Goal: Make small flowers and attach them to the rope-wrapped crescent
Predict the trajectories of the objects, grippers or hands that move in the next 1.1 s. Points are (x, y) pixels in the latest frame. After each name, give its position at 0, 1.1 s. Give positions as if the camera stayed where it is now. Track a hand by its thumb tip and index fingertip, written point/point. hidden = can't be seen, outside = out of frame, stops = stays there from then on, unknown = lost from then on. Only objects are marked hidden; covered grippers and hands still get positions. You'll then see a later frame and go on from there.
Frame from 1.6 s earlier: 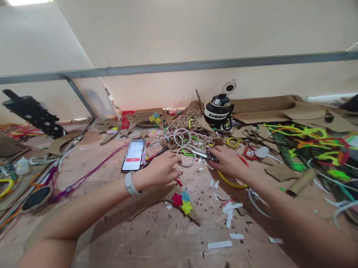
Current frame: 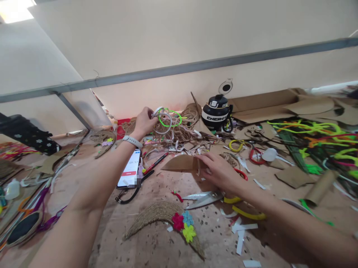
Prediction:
bunch of white and green rings: (166, 121) (172, 141)
brown cardboard cutout: (182, 164) (202, 163)
left hand: (155, 119)/(154, 115) (160, 140)/(158, 129)
right hand: (204, 170)/(194, 157) (225, 152)/(219, 145)

